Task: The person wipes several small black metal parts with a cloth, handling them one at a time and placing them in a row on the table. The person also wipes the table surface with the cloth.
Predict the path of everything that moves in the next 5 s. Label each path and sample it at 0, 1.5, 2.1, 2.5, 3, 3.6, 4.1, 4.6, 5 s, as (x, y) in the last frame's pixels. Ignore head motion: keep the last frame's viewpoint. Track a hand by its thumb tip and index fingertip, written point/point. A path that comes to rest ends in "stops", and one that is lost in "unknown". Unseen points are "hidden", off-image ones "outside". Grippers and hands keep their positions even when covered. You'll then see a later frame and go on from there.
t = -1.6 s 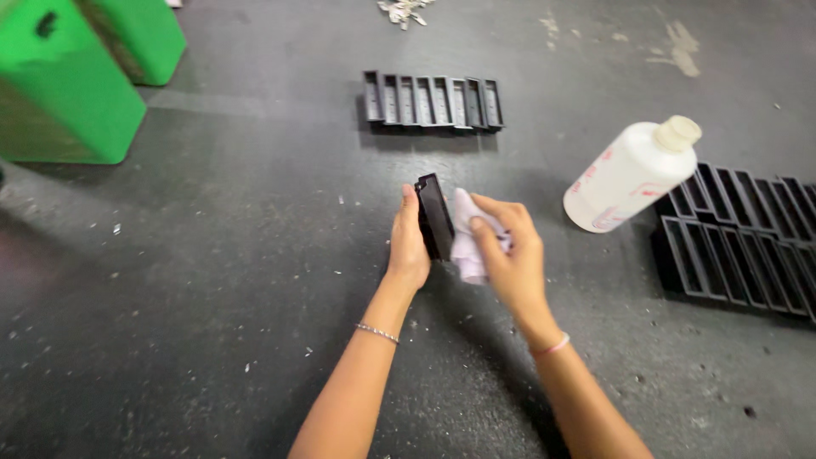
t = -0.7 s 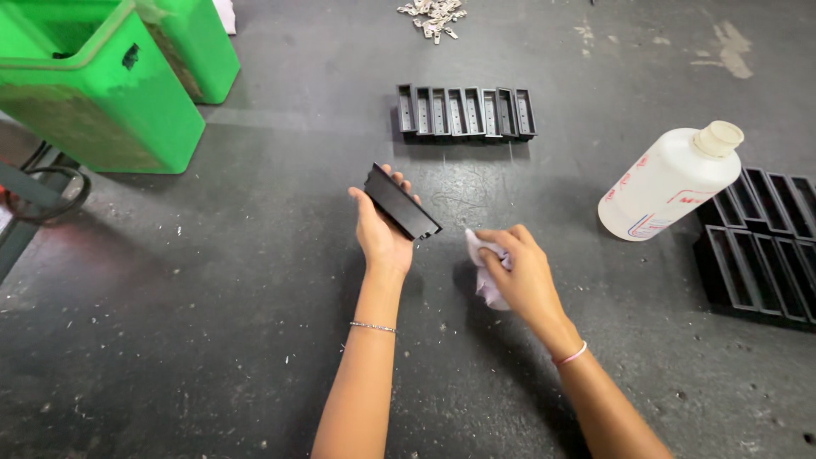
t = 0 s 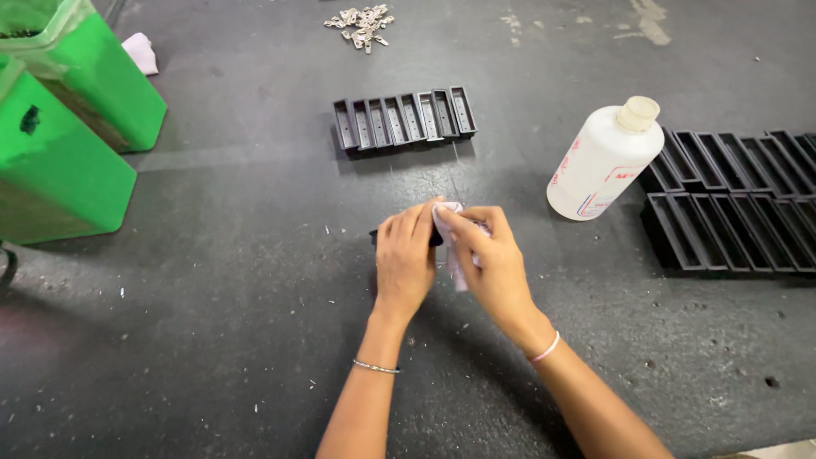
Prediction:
black rectangular metal part: (431, 235) (422, 263) (380, 245) (359, 243) (350, 239) (356, 235) (394, 242) (438, 265) (382, 244)
pale lilac wiping cloth: (454, 242) (459, 239) (405, 303) (422, 333) (426, 327) (437, 267) (434, 279) (466, 251) (432, 287)
left hand: (424, 236)/(435, 200) (409, 219)/(426, 219) (362, 213)/(376, 221) (328, 205)/(356, 213) (310, 204)/(344, 195) (315, 204)/(350, 196) (361, 205)/(387, 211) (420, 218)/(441, 218) (340, 210)/(366, 203)
right hand: (455, 237)/(444, 210) (459, 231)/(455, 206) (411, 304)/(392, 293) (425, 325)/(395, 324) (423, 323)/(398, 317) (430, 257)/(427, 234) (418, 271)/(421, 248) (453, 235)/(457, 222) (413, 280)/(417, 267)

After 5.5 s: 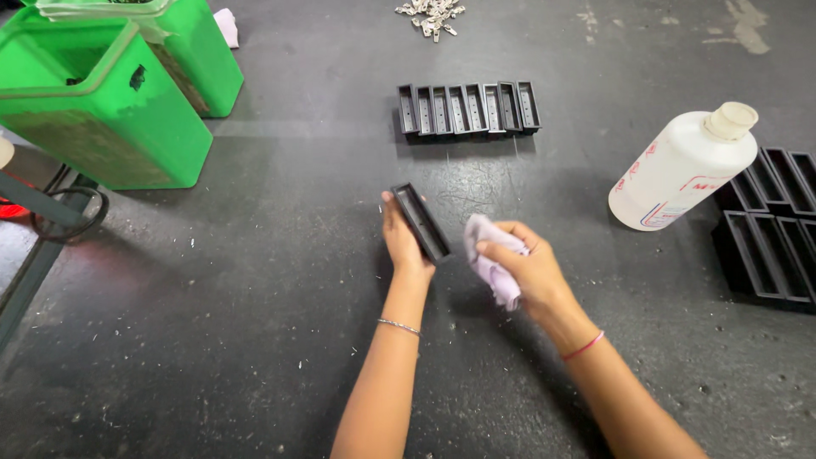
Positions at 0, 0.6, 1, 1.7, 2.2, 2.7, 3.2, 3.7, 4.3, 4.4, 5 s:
black rectangular metal part: (421, 223) (402, 215) (399, 213) (362, 198) (369, 160) (386, 115) stops
pale lilac wiping cloth: (493, 259) (536, 234) (535, 235) (520, 237) (505, 241) (512, 245) (509, 248) (506, 249) (499, 252) (500, 251) (488, 232)
left hand: (384, 195)/(410, 197) (359, 191)/(380, 181) (357, 190)/(358, 177) (347, 191)/(325, 173) (368, 178)/(354, 179) (395, 142)/(387, 135) (402, 148)/(391, 129) (396, 140)/(398, 135) (384, 150)/(383, 119) (384, 147)/(378, 115) (410, 212)/(396, 173)
right hand: (482, 246)/(483, 236) (531, 216)/(536, 207) (529, 216)/(534, 208) (514, 221)/(519, 210) (497, 230)/(504, 217) (505, 234)/(511, 220) (499, 239)/(504, 224) (496, 239)/(502, 225) (491, 241)/(494, 224) (492, 240)/(495, 226) (485, 238)/(489, 214)

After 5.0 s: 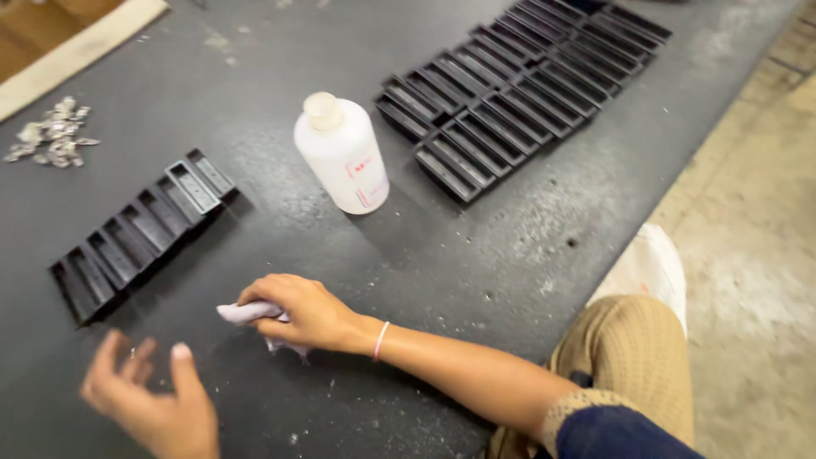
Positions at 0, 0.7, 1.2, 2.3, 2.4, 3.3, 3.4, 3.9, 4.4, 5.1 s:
pale lilac wiping cloth: (259, 316) (315, 240) (281, 326) (315, 240) (337, 235) hidden hidden hidden (433, 204) (433, 204)
left hand: (180, 358)/(119, 347) (212, 359)/(176, 353) (280, 321)/(278, 305) (252, 266)/(261, 253) (256, 263)/(262, 253) (261, 265)/(268, 257) (265, 267)/(269, 259) (265, 268)/(270, 260) (270, 272)/(273, 264) (277, 297)/(278, 290)
right hand: (260, 324)/(245, 301) (326, 198)/(309, 211) (289, 268)/(281, 278) (295, 231)/(289, 221) (297, 227)/(292, 216) (326, 208)/(320, 199) (327, 209)/(321, 200) (335, 210)/(327, 202) (308, 249)/(298, 245) (297, 315)/(280, 314)

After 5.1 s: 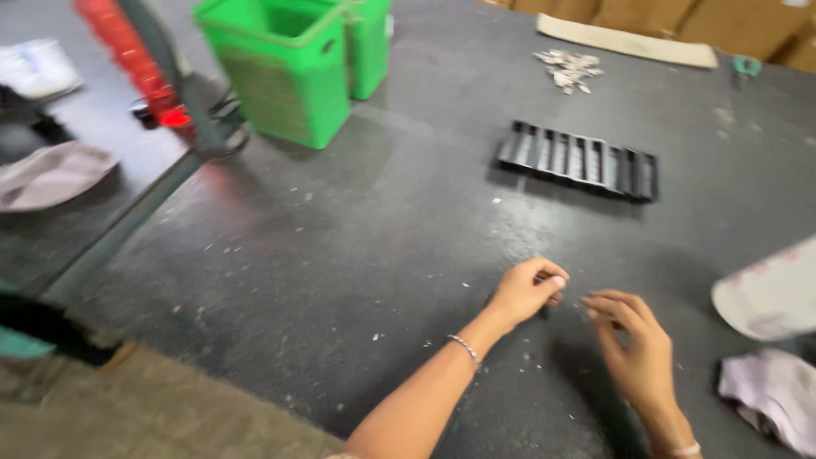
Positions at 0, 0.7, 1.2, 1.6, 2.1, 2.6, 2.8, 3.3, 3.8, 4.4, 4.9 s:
pale lilac wiping cloth: (773, 393) (773, 393) (773, 393) (754, 391) (654, 325) (387, 297) (656, 238) (532, 207) (224, 361) (411, 283) (490, 236)
left hand: (560, 281)/(563, 278) (524, 266)/(509, 221) (527, 279)/(513, 238) (515, 271)/(509, 237) (324, 269)/(315, 238) (178, 360)/(162, 345) (241, 355)/(232, 342) (301, 349)/(285, 332) outside/(275, 458) (394, 426)/(387, 408) (360, 387)/(357, 375)
right hand: (594, 314)/(588, 299) (618, 310)/(644, 287) (646, 314)/(664, 298) (781, 374)/(808, 373) (620, 335)/(634, 322) (426, 328)/(428, 301) (656, 283)/(669, 255) (518, 218)/(518, 211) (299, 366)/(280, 335) (410, 318)/(405, 313) (505, 256)/(507, 241)

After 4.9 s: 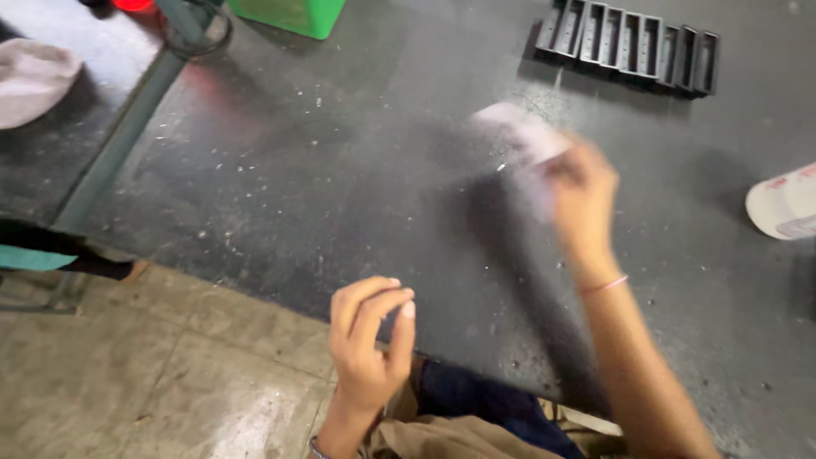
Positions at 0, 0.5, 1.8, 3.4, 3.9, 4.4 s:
pale lilac wiping cloth: (525, 143) (298, 219) (242, 155) (241, 358) (426, 161) (379, 90)
left hand: (406, 303)/(403, 293) (418, 323)/(409, 318) (421, 283)/(413, 283) (478, 370)/(467, 368) (431, 238)/(413, 202) (416, 128)/(399, 90)
right hand: (539, 164)/(543, 147) (337, 258)/(304, 244) (311, 163)/(285, 140) (301, 342)/(266, 351) (436, 198)/(423, 167) (508, 167)/(503, 158)

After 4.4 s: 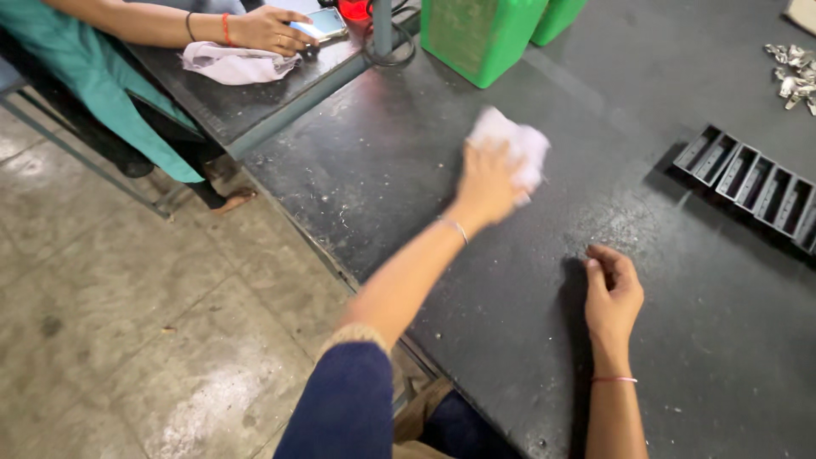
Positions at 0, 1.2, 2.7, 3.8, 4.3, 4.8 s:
pale lilac wiping cloth: (509, 148) (421, 148) (212, 260) (224, 241) (407, 273) (412, 272)
left hand: (524, 191)/(523, 155) (415, 185)/(415, 170) (240, 243)/(229, 223) (239, 268)/(223, 248) (397, 317)/(399, 296) (424, 266)/(421, 244)
right hand: (600, 261)/(598, 251) (639, 284)/(635, 270) outside outside unknown

